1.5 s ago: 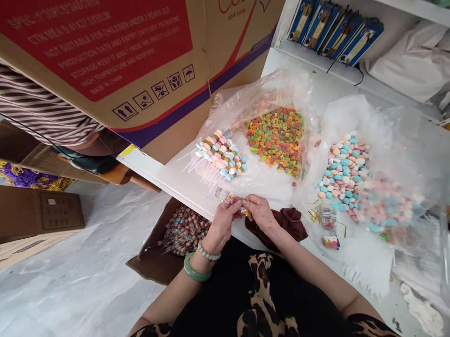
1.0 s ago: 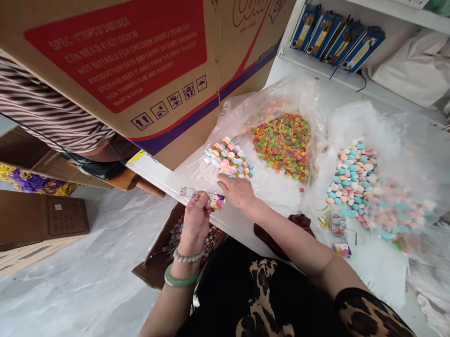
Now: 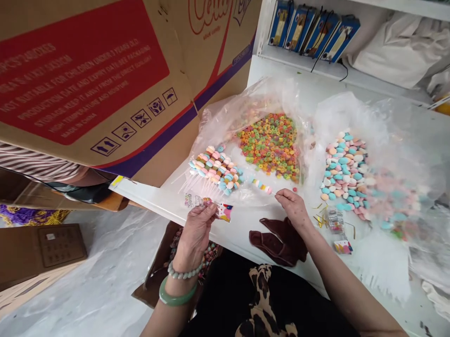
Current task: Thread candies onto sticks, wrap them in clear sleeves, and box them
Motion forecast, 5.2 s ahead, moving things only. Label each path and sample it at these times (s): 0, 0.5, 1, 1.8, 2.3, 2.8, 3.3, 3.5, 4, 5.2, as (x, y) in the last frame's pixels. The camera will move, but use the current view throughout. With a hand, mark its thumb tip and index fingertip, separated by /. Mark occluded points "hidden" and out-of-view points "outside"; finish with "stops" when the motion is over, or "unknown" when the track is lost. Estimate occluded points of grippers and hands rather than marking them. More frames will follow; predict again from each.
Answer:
clear printed candy sleeve: (208, 206) (209, 205) (227, 212) (211, 194) (229, 195) (237, 201) (243, 201) (253, 197) (279, 203) (293, 196)
full pastel candy skewer: hidden hidden hidden (247, 210) (250, 184) (251, 183) (264, 183) (266, 186) (292, 184) (305, 217)
left hand: (217, 204)/(213, 206) (214, 204)/(209, 203) (229, 215)/(229, 209) (211, 191)/(212, 192) (234, 196)/(230, 195) (250, 203)/(248, 202) (259, 207)/(254, 205) (266, 206)/(261, 205) (290, 208)/(285, 208) (302, 200)/(294, 200)
right hand: (276, 196)/(276, 201) (250, 202)/(246, 203) (227, 197)/(231, 199) (264, 226)/(260, 230) (251, 209)/(251, 207) (252, 203)/(257, 211) (264, 202)/(266, 211) (268, 208)/(270, 213) (293, 204)/(295, 216) (333, 244)/(319, 233)

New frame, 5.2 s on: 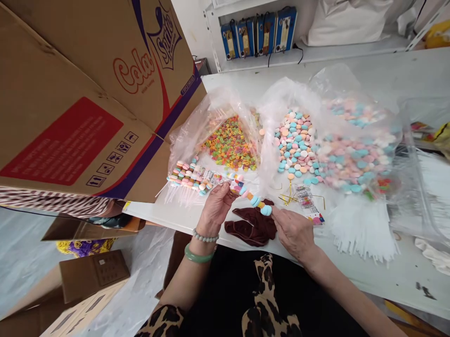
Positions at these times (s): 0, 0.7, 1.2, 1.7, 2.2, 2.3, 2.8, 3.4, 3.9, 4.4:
clear printed candy sleeve: (224, 182) (234, 186) (229, 185) (229, 182) (232, 186) (231, 187) (227, 189) (224, 186) (228, 190) (230, 192)
full pastel candy skewer: (252, 198) (248, 202) (244, 199) (238, 193) (241, 195) (239, 196) stops
left hand: (229, 183)/(230, 185) (238, 192)/(241, 191) (235, 189)/(239, 195) (230, 185)/(236, 185) (235, 187)/(237, 186) (236, 187)/(237, 186) (235, 193)/(234, 189) (229, 187)/(234, 187) (240, 196)/(245, 195) (235, 190)/(233, 188)
right hand: (275, 215)/(268, 209) (257, 218)/(252, 221) (264, 211)/(258, 206) (248, 211)/(248, 217) (259, 210)/(255, 211) (256, 211)/(252, 212) (252, 210)/(250, 214) (252, 210)/(251, 214) (248, 209)/(247, 216) (247, 207)/(253, 217)

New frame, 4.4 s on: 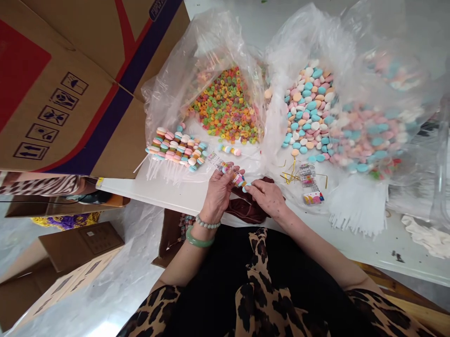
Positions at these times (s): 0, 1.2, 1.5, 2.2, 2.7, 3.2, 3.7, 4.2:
clear printed candy sleeve: (228, 170) (232, 161) (229, 165) (226, 170) (229, 161) (230, 168) (226, 164) (223, 162)
left hand: (234, 168)/(231, 165) (240, 179)/(241, 176) (238, 181)/(239, 185) (237, 184)/(238, 189) (224, 171)/(226, 175) (236, 170)/(240, 168) (233, 168)/(239, 167) (230, 167)/(238, 167)
right hand: (246, 186)/(252, 197) (247, 181)/(254, 193) (250, 187)/(248, 193) (242, 184)/(245, 191) (246, 179)/(253, 189) (245, 185)/(246, 188) (245, 182)/(246, 190) (244, 181)/(247, 186)

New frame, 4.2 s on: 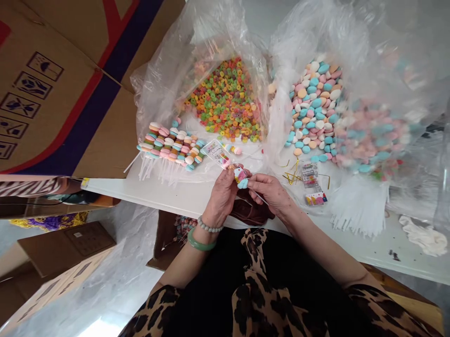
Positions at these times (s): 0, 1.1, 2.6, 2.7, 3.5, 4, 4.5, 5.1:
clear printed candy sleeve: (225, 162) (222, 168) (225, 166) (226, 166) (223, 166) (223, 167) (219, 168) (216, 167)
full pastel candy skewer: (233, 172) (229, 173) (231, 171) (231, 171) (229, 170) (228, 172) (225, 171) (222, 170)
left hand: (233, 168)/(241, 168) (233, 171)/(236, 174) (239, 178)/(240, 176) (236, 178)/(240, 176) (235, 177)/(236, 175) (231, 178)/(232, 180) (231, 179)/(230, 185) (232, 181)/(234, 185)
right hand: (248, 183)/(251, 188) (245, 179)/(244, 183) (243, 180)/(239, 179) (243, 180)/(239, 179) (242, 179)/(238, 181) (240, 180)/(237, 180) (238, 178)/(238, 184) (236, 178)/(233, 179)

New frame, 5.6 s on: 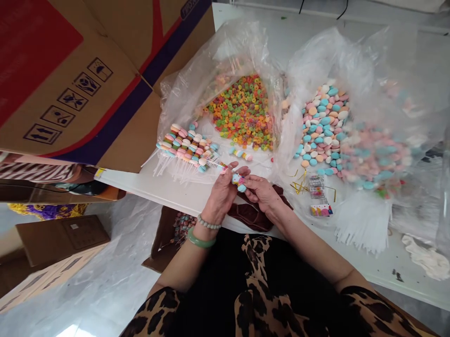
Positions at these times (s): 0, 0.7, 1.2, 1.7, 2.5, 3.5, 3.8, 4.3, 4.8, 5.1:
full pastel candy skewer: (231, 178) (232, 180) (230, 177) (230, 176) (227, 173) (229, 173) (228, 173) (226, 174) (224, 176) (223, 172)
left hand: (229, 168)/(235, 166) (232, 173)/(238, 173) (231, 170)/(239, 170) (234, 171)/(242, 172) (224, 169)/(234, 172) (233, 182)/(232, 179) (231, 183)/(234, 181) (228, 183)/(229, 184) (232, 185)/(233, 186) (235, 186)/(236, 188)
right hand: (241, 181)/(242, 183) (248, 184)/(250, 191) (244, 185)/(245, 188) (242, 182)/(245, 187) (239, 183)/(240, 188) (240, 184)/(242, 189) (239, 185)/(240, 189) (238, 185)/(240, 190) (235, 182)/(240, 188) (231, 177)/(236, 183)

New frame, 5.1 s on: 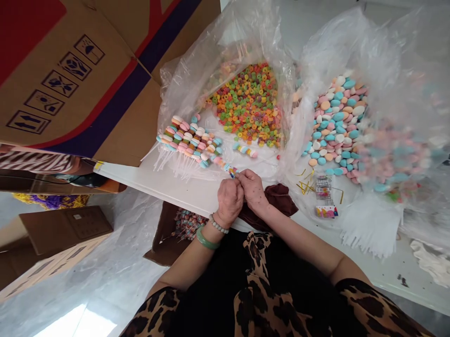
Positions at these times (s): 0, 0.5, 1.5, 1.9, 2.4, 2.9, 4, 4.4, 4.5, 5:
clear printed candy sleeve: (224, 166) (216, 166) (219, 165) (220, 163) (221, 161) (214, 170) (225, 170) (222, 169) (221, 168) (227, 167)
full pastel candy skewer: (227, 168) (220, 170) (222, 168) (221, 164) (221, 162) (215, 171) (224, 170) (221, 169) (221, 167) (227, 166)
left hand: (240, 184)/(240, 186) (216, 160)/(226, 160) (225, 165)/(232, 167) (229, 168)/(229, 169) (229, 174)/(228, 178) (217, 160)/(220, 164) (232, 163)/(235, 168) (236, 166)/(238, 169) (235, 166)/(238, 169) (239, 178)/(237, 178)
right hand: (236, 174)/(241, 181) (231, 181)/(236, 188) (235, 179)/(236, 183) (237, 183)/(238, 188) (235, 185)/(238, 188) (236, 186)/(238, 190) (239, 180)/(241, 187) (239, 178)/(242, 184) (238, 177)/(242, 184) (241, 182)/(241, 187)

